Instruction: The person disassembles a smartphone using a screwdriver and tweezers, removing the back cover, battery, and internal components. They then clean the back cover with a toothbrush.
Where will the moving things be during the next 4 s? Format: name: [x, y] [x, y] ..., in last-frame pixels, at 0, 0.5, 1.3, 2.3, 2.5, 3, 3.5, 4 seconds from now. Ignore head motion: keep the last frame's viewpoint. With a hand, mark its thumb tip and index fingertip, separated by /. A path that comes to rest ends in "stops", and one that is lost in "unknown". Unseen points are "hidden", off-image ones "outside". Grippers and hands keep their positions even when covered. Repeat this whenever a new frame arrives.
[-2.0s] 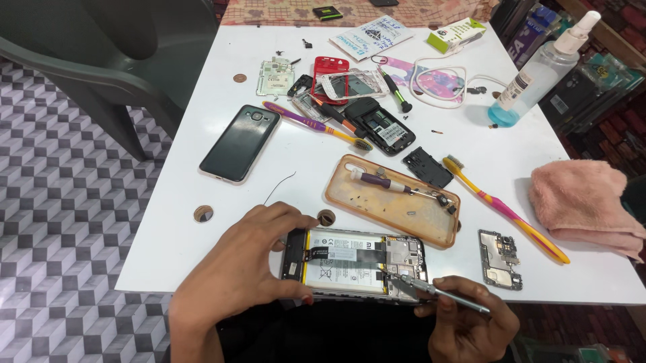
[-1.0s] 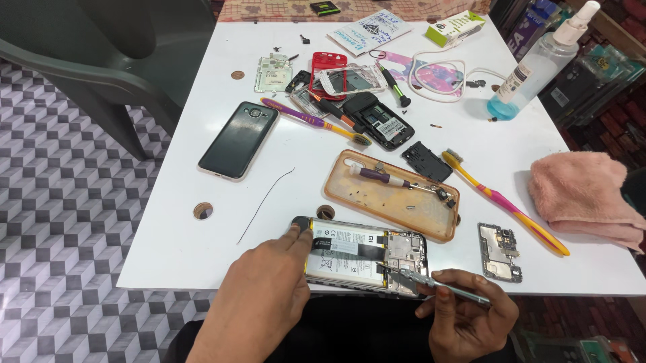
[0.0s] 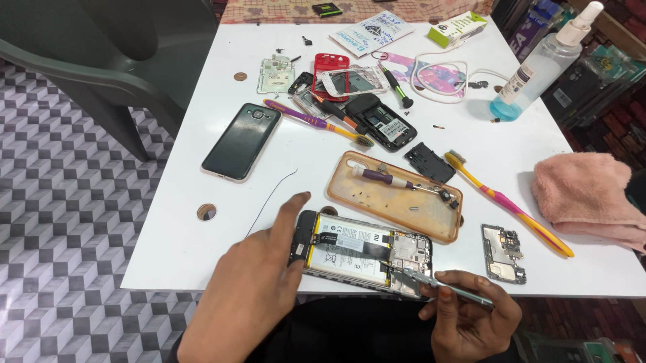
smartphone chassis frame: [361, 254] [363, 253] [363, 254] [363, 254] [363, 254] [363, 254] [396, 265] [404, 273]
black speaker module: [303, 235] [304, 232] [283, 209] [299, 201] [294, 205] [283, 212] stops
silver screwdriver and tweezers: [441, 285] [441, 285] [443, 286] [453, 290] [464, 293] [461, 327] [421, 323] [394, 319]
left hand: [297, 268]/[300, 188] [301, 260]/[300, 195] [263, 218]/[263, 202] [319, 241]/[316, 223] [316, 239]/[313, 194] [382, 268]/[378, 254] [373, 279]/[380, 236] [375, 294]/[384, 240]
right hand: [448, 283]/[484, 277] [448, 284]/[483, 277] [448, 284]/[483, 278] [462, 287]/[506, 277] [480, 292]/[527, 279] [479, 325]/[487, 305] [433, 339]/[429, 328] [405, 341]/[404, 323]

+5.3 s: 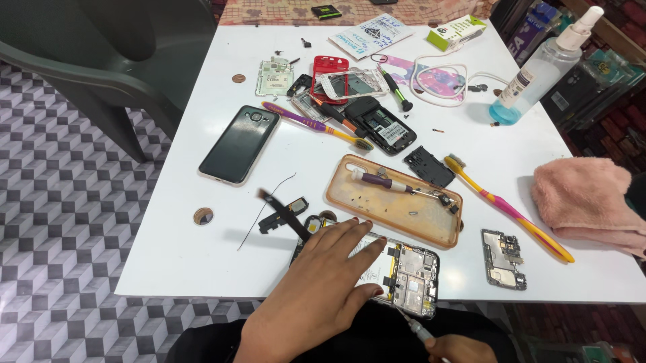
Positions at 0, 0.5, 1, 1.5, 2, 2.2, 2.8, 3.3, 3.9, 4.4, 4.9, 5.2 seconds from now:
smartphone chassis frame: [404, 274] [401, 275] [400, 276] [359, 260] [359, 260] [359, 260] [359, 260] [359, 260] [375, 268] stops
white battery with yellow edges: [378, 265] [378, 265] [371, 263] [346, 242] [112, 217] [177, 206] [195, 207] [180, 223] stops
small charging circuit board: [302, 240] [302, 240] [302, 240] [302, 240] [302, 240] [302, 240] [302, 240] [302, 240] [314, 255] [312, 258] [318, 255] [315, 253]
silver screwdriver and tweezers: [422, 333] [452, 335] [428, 332] [454, 320] [453, 317] [446, 316] [445, 316] [452, 329] [451, 325] [448, 316] [447, 316] [442, 315]
left hand: [374, 293]/[381, 242] [373, 295]/[379, 242] [377, 308]/[380, 235] [382, 291]/[365, 189] [177, 204]/[78, 167] [214, 209]/[146, 179] [231, 211]/[171, 183] [270, 225]/[259, 202] [310, 269]/[322, 230] [312, 280]/[320, 243] [314, 274]/[326, 241] [304, 265]/[321, 238]
right hand: [429, 352]/[429, 344] [459, 337]/[472, 329] [446, 344]/[444, 332] [463, 343]/[461, 316] [464, 349]/[489, 329] [454, 339]/[484, 324] [457, 328]/[450, 305] [463, 327]/[431, 339] [511, 324]/[441, 304] [481, 328]/[505, 323] [461, 322]/[485, 324] [465, 307]/[467, 308]

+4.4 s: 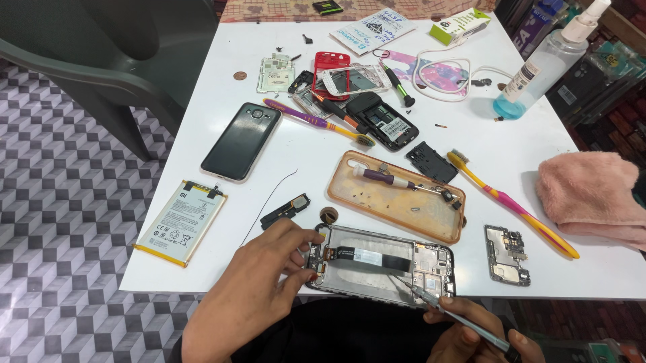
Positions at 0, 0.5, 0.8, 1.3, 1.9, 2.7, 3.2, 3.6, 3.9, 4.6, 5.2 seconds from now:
smartphone chassis frame: [378, 266] [376, 265] [376, 265] [376, 265] [376, 265] [376, 265] [380, 267] [384, 266] [378, 256] [302, 187] [206, 165]
small charging circuit board: [314, 256] [319, 252] [316, 251] [247, 217] [275, 228] stops
silver screwdriver and tweezers: [452, 314] [450, 314] [445, 312] [447, 314] [446, 313] [456, 310] [556, 350] [514, 317] [514, 315] [515, 311] [499, 299]
left hand: [314, 278]/[321, 240] [316, 272]/[328, 239] [306, 263]/[322, 235] [244, 234]/[251, 198] [286, 243]/[285, 211] [320, 276]/[322, 236] [341, 308]/[336, 207] [349, 306]/[335, 209] [358, 293]/[332, 220] [235, 261]/[202, 215] [232, 183]/[184, 177]
right hand: [485, 325]/[510, 320] [465, 319]/[490, 321] [468, 304]/[471, 306] [454, 308]/[441, 315] [458, 310]/[470, 305] [469, 315]/[462, 313] [569, 345]/[529, 344] [505, 324]/[520, 306] [512, 317]/[541, 301] [515, 313]/[539, 297] [492, 299]/[513, 287]

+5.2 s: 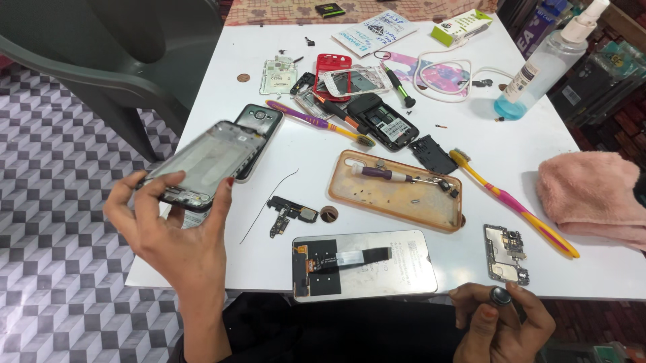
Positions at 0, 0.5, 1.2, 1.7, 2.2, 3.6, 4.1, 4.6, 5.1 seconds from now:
smartphone chassis frame: [205, 164] [223, 167] stops
display panel with flex cable: [364, 265] [364, 265] [364, 265] [364, 265] [364, 265] [367, 256] [365, 242] [340, 282] [340, 248]
silver screwdriver and tweezers: [499, 298] [528, 337] [574, 275] [542, 243] [517, 220] stops
yellow toothbrush with pink grip: [513, 204] [513, 204] [513, 204] [513, 204] [516, 200] [554, 278] [432, 288] [404, 289] [388, 285]
left hand: [231, 182]/[184, 176] [242, 205]/[196, 192] [235, 204]/[193, 188] [279, 233]/[263, 211] [305, 318]/[294, 231] [310, 245]/[320, 231] [296, 209]/[316, 204] [294, 203]/[318, 201] [250, 204]/[265, 190]
right hand: [491, 299]/[512, 287] [525, 324]/[528, 313] [584, 292]/[615, 305] [553, 274]/[574, 247] [569, 266]/[566, 220] [557, 306]/[563, 270] [453, 317]/[447, 283] [435, 315]/[424, 290] [415, 312]/[405, 285]

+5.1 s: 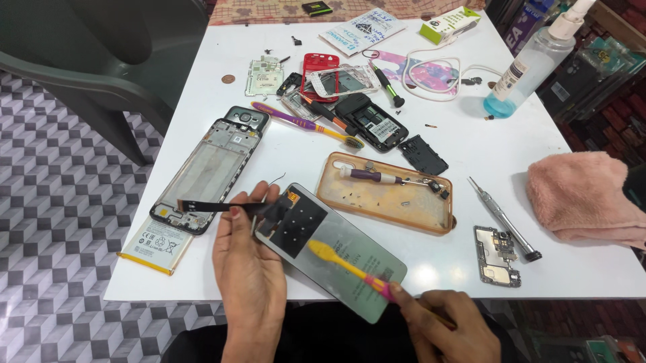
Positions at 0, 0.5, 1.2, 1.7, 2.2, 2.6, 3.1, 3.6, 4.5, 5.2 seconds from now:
display panel with flex cable: [331, 252] [360, 259] [359, 267] [370, 279] [372, 291] [372, 292] [376, 290] [360, 279] [361, 280] [354, 259]
yellow toothbrush with pink grip: [382, 287] [400, 276] [388, 280] [416, 272] [426, 279] [425, 284] [399, 282] [412, 286] [411, 273] [385, 291]
left hand: [238, 210]/[254, 195] [308, 219]/[307, 183] [302, 219]/[311, 183] [330, 241]/[329, 186] [350, 248]/[336, 181] [349, 249]/[333, 182] [347, 250]/[335, 185] [312, 229]/[306, 182] [317, 219]/[322, 186] [288, 214]/[310, 184]
right hand: [408, 315]/[397, 288] [423, 307]/[414, 279] [417, 317]/[403, 290] [434, 305]/[430, 276] [444, 317]/[436, 290] [439, 320]/[427, 288] [429, 326]/[419, 296] [433, 322]/[424, 293] [425, 323]/[417, 290] [409, 323]/[393, 297]

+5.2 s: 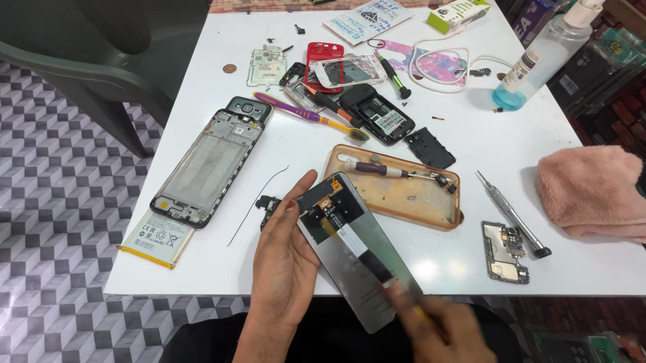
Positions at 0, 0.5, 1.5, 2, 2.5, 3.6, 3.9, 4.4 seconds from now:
display panel with flex cable: [358, 253] [347, 241] [342, 240] [342, 241] [343, 242] [367, 265] [375, 272] [390, 265]
yellow toothbrush with pink grip: [389, 285] [414, 293] [422, 293] [468, 326] [475, 335] [451, 325] [461, 362] [470, 360]
left hand: [292, 206]/[314, 176] [279, 201]/[301, 175] [282, 205]/[294, 174] [287, 210]/[293, 174] [289, 211]/[293, 175] [329, 235]/[326, 189] [339, 242]/[334, 194] [388, 271]/[363, 208]
right hand: [413, 318]/[397, 291] [451, 330]/[432, 303] [443, 335]/[431, 309] [495, 349]/[486, 329] [500, 350]/[506, 351] [448, 333]/[452, 331] [396, 349]/[443, 354] [420, 357]/outside

